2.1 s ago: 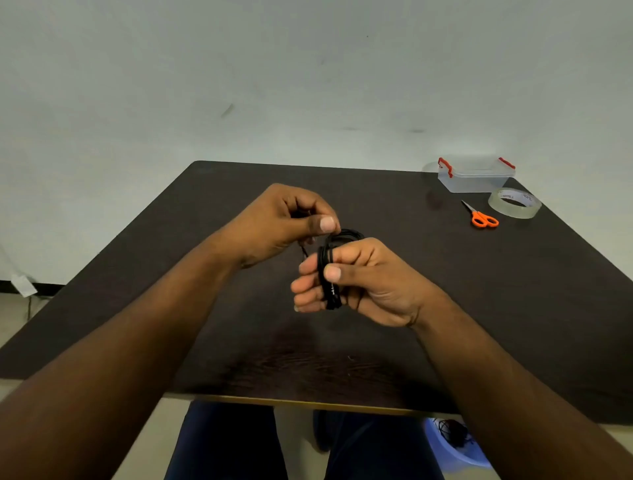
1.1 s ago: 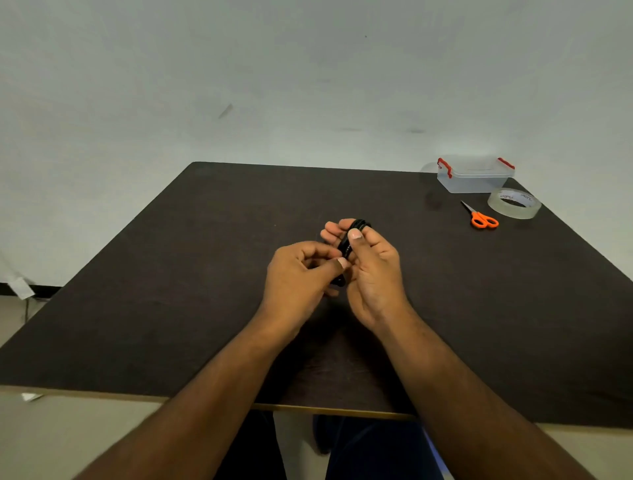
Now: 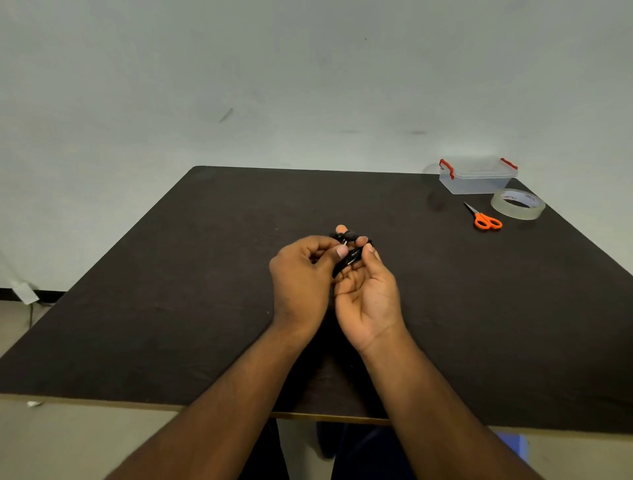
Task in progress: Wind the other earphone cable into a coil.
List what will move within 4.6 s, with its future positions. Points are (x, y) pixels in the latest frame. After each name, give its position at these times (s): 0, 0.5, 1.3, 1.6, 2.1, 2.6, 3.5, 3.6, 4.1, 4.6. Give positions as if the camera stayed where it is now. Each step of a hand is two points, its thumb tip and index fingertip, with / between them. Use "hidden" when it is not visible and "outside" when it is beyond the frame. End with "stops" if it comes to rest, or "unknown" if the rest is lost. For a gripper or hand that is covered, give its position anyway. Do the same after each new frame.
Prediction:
black earphone cable, thicker coil: (349, 252) (345, 246) (294, 223) (300, 214) (319, 236) (329, 247) (321, 257) (323, 261) (328, 263) (334, 276)
left hand: (343, 244)/(346, 241) (342, 249)/(353, 249) (292, 236)/(303, 233) (299, 223)/(303, 216) (308, 230)/(310, 230) (319, 249)/(320, 249) (311, 252)/(313, 256) (312, 255)/(315, 259) (313, 255)/(320, 256) (325, 245)/(333, 265)
right hand: (360, 246)/(350, 237) (347, 242)/(336, 229) (288, 235)/(286, 240) (300, 217)/(303, 230) (317, 240)/(319, 190) (337, 241)/(315, 229) (329, 263)/(318, 233) (331, 263)/(317, 233) (322, 261)/(317, 234) (325, 240)/(319, 233)

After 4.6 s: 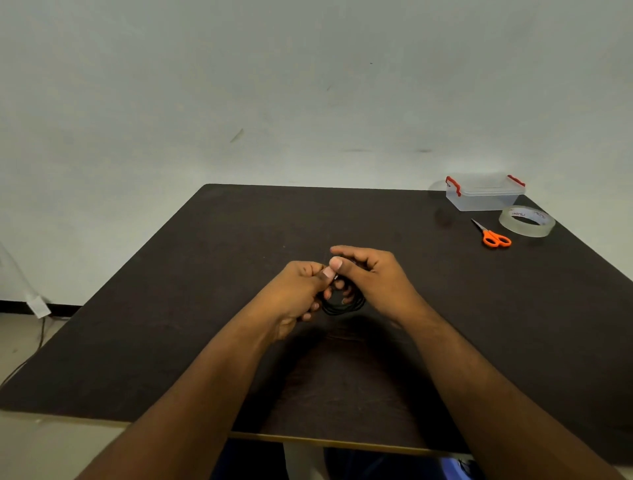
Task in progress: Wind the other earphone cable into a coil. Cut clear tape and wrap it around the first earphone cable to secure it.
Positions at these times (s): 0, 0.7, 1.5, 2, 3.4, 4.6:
black earphone cable, thicker coil: (341, 295) (409, 303) (414, 314) (414, 315) (403, 314) (403, 314)
orange-handled scissors: (492, 237) (492, 237) (492, 237) (492, 237) (492, 237) (500, 259)
left hand: (332, 265)/(340, 285) (405, 288)/(403, 292) (406, 297)/(398, 294) (403, 291)/(398, 294) (435, 240)/(429, 242) (496, 259)/(499, 255)
right hand: (332, 260)/(326, 252) (408, 282)/(406, 268) (410, 284)/(398, 263) (415, 281)/(400, 267) (457, 247)/(445, 244) (545, 241)/(530, 225)

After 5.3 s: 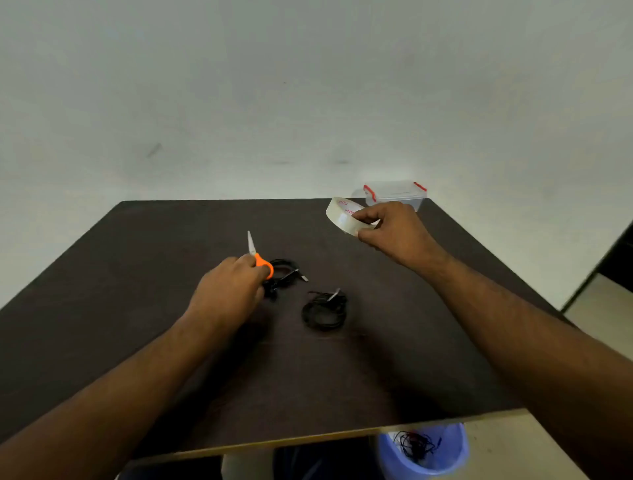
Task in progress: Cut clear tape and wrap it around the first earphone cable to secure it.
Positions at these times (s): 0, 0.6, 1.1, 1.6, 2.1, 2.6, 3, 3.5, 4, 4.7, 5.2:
orange-handled scissors: (259, 259) (225, 304) (225, 304) (225, 304) (225, 304) (225, 304) (225, 304) (225, 304) (225, 304) (225, 304) (229, 298)
roll of clear tape: (349, 217) (260, 248) (258, 254) (250, 246) (229, 224) (245, 229) (233, 234) (225, 234) stops
left hand: (259, 284)/(265, 278) (227, 279)/(223, 265) (253, 271)/(245, 252) (207, 242)/(208, 240) (154, 237)/(151, 235) (161, 246)/(157, 245) (170, 249)/(168, 248) (171, 254)/(171, 248) (187, 251)/(179, 230) (178, 264)/(174, 246) (176, 269)/(172, 261)
right hand: (363, 231)/(349, 216) (272, 266)/(265, 250) (268, 270)/(266, 254) (273, 264)/(265, 253) (246, 237)/(242, 226) (258, 244)/(265, 247) (224, 245)/(225, 225) (199, 252)/(199, 249) (201, 256)/(192, 254) (210, 256)/(210, 247) (226, 300)/(229, 282)

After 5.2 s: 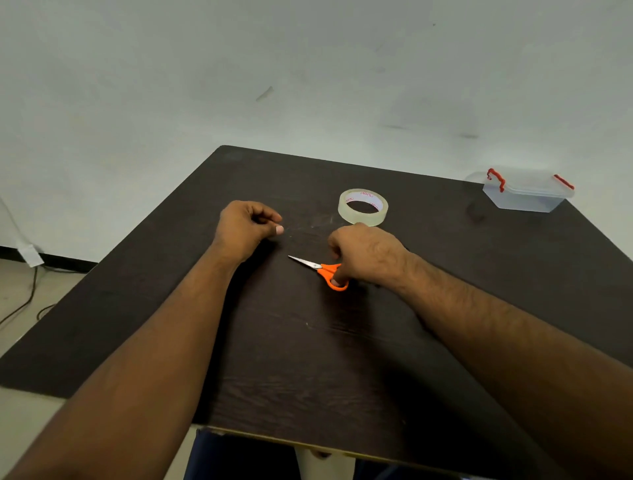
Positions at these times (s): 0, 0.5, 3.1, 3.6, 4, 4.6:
orange-handled scissors: (327, 271) (333, 272) (314, 197) (311, 235) (294, 259) (295, 257)
cut strip of clear tape: hidden hidden (281, 214) (271, 197) (290, 195) (328, 228)
left hand: (281, 230)/(279, 222) (282, 226)/(280, 218) (270, 214)/(267, 208) (258, 200)/(256, 198) (283, 207)/(279, 203) (320, 225)/(308, 203)
right hand: (334, 277)/(341, 258) (353, 268)/(355, 260) (323, 191)/(323, 186) (322, 241)/(329, 233) (302, 270)/(312, 252) (317, 221)/(321, 219)

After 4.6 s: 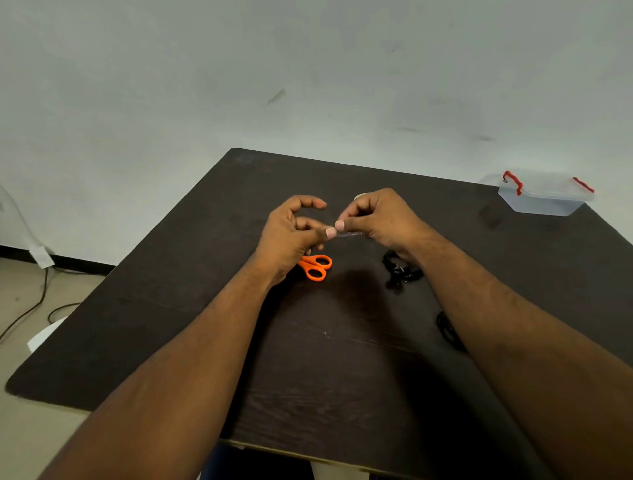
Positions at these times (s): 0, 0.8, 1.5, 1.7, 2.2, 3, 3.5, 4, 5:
black earphone cable, thinner coil: (402, 268) (443, 270) (445, 260) (446, 246) (473, 237) (478, 230) (466, 235) (489, 247) (471, 252)
cut strip of clear tape: (344, 234) (430, 228) (426, 237) (427, 228) (416, 238) (424, 231) (417, 237) (422, 243) (412, 246)
left hand: (336, 231)/(323, 208) (401, 243)/(400, 238) (390, 240)/(390, 242) (391, 229)/(390, 229) (414, 226)/(412, 215) (424, 232)/(419, 222) (410, 224)/(405, 216) (421, 240)/(421, 227) (415, 238)/(411, 234)
right hand: (333, 227)/(337, 225) (434, 226)/(434, 228) (427, 232)/(427, 233) (426, 227)/(431, 225) (422, 236)/(445, 238) (425, 227)/(445, 235) (431, 218)/(435, 228) (426, 235)/(420, 236) (410, 256)/(413, 229)

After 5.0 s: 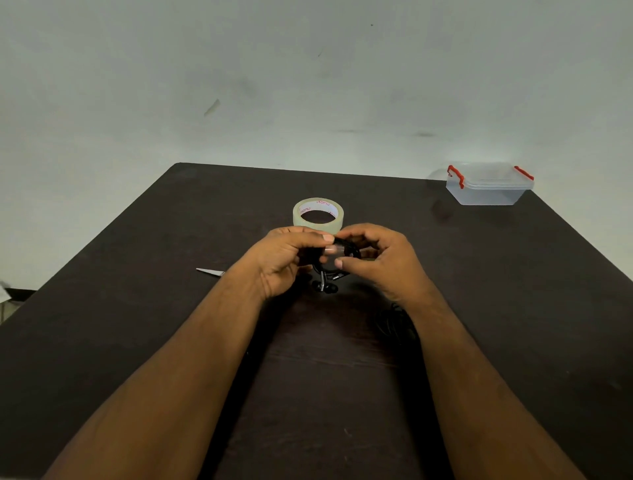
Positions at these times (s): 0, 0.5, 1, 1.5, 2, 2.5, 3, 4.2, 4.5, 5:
black earphone cable, thinner coil: (335, 263) (345, 265) (349, 263) (342, 260) (341, 257) (346, 258) (345, 260) (349, 255) (349, 252) (344, 251)
cut strip of clear tape: (335, 252) (347, 232) (345, 236) (342, 239) (340, 242) (341, 245) (338, 243) (352, 237) (356, 237) (340, 230)
left hand: (336, 244)/(335, 240) (337, 246)/(341, 247) (340, 237)/(344, 243) (338, 236)/(328, 231) (331, 227)/(340, 211) (334, 233)/(342, 252) (333, 233)/(339, 251) (338, 232)/(349, 208) (333, 224)/(352, 214) (325, 225)/(333, 221)
right hand: (335, 262)/(334, 235) (345, 243)/(347, 240) (346, 241)/(350, 230) (343, 245)/(341, 224) (345, 241)/(333, 234) (350, 248)/(352, 222) (339, 245)/(345, 233) (352, 239)/(374, 238) (360, 238)/(355, 229) (345, 229)/(334, 232)

